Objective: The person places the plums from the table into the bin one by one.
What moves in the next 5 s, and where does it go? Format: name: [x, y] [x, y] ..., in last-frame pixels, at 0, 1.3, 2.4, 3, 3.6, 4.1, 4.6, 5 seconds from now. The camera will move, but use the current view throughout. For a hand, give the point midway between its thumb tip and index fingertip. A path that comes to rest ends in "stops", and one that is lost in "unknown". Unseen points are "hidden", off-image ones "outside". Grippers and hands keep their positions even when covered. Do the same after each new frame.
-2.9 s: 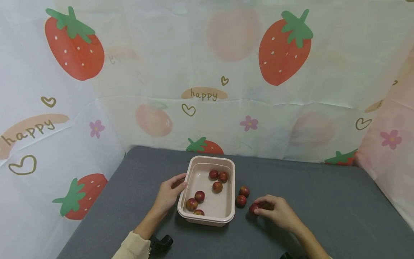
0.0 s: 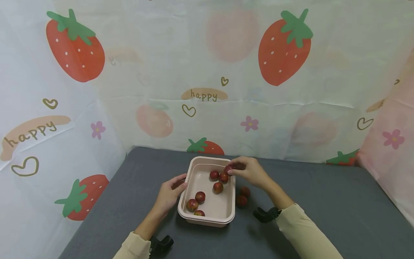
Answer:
red plum: [228, 170] [212, 175] [209, 178] [203, 187] stops
right hand: [224, 166] [208, 171] [206, 174] [207, 172] [227, 166] [238, 176] [238, 183] [238, 186]

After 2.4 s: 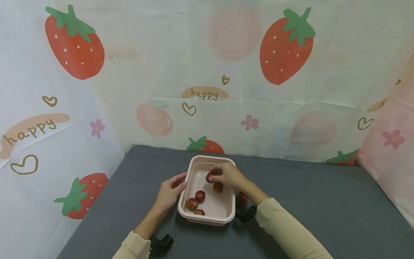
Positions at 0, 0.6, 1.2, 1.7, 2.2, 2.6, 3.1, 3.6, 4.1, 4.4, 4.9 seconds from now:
red plum: [210, 178] [204, 186] stops
red plum: [244, 192] [244, 192] [244, 192] [244, 192] [244, 192] [244, 191] [244, 191] [246, 186] [248, 184] [248, 182] [246, 180]
right hand: [206, 173] [208, 171] [228, 165] [238, 175] [239, 183] [238, 185] [239, 184] [241, 180] [242, 177] stops

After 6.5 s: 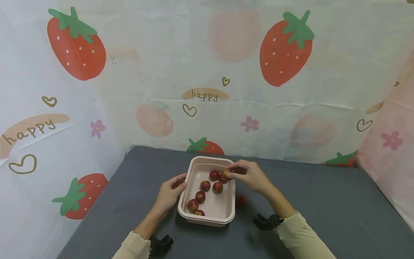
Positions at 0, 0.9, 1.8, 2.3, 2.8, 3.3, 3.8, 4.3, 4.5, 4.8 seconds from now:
red plum: [228, 174] [215, 181] [211, 184] [211, 185] [213, 216] stops
right hand: [223, 169] [211, 176] [207, 179] [206, 180] [208, 177] [226, 171] [236, 181] [236, 192] stops

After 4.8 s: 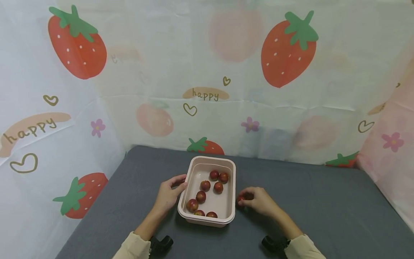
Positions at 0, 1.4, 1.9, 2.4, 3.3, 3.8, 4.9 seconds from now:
red plum: [241, 201] [244, 197] [246, 194] [248, 189] [243, 180] [237, 178] [224, 180]
right hand: [234, 194] [238, 192] [240, 188] [241, 183] [237, 175] [231, 174] [218, 176]

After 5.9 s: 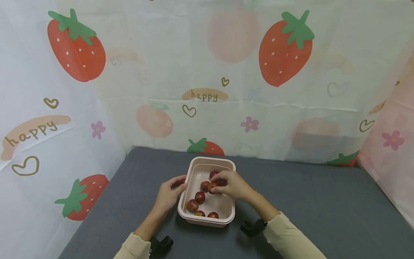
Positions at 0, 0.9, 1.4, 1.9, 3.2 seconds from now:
red plum: [213, 188] [212, 191] [212, 191] [217, 200] [217, 200]

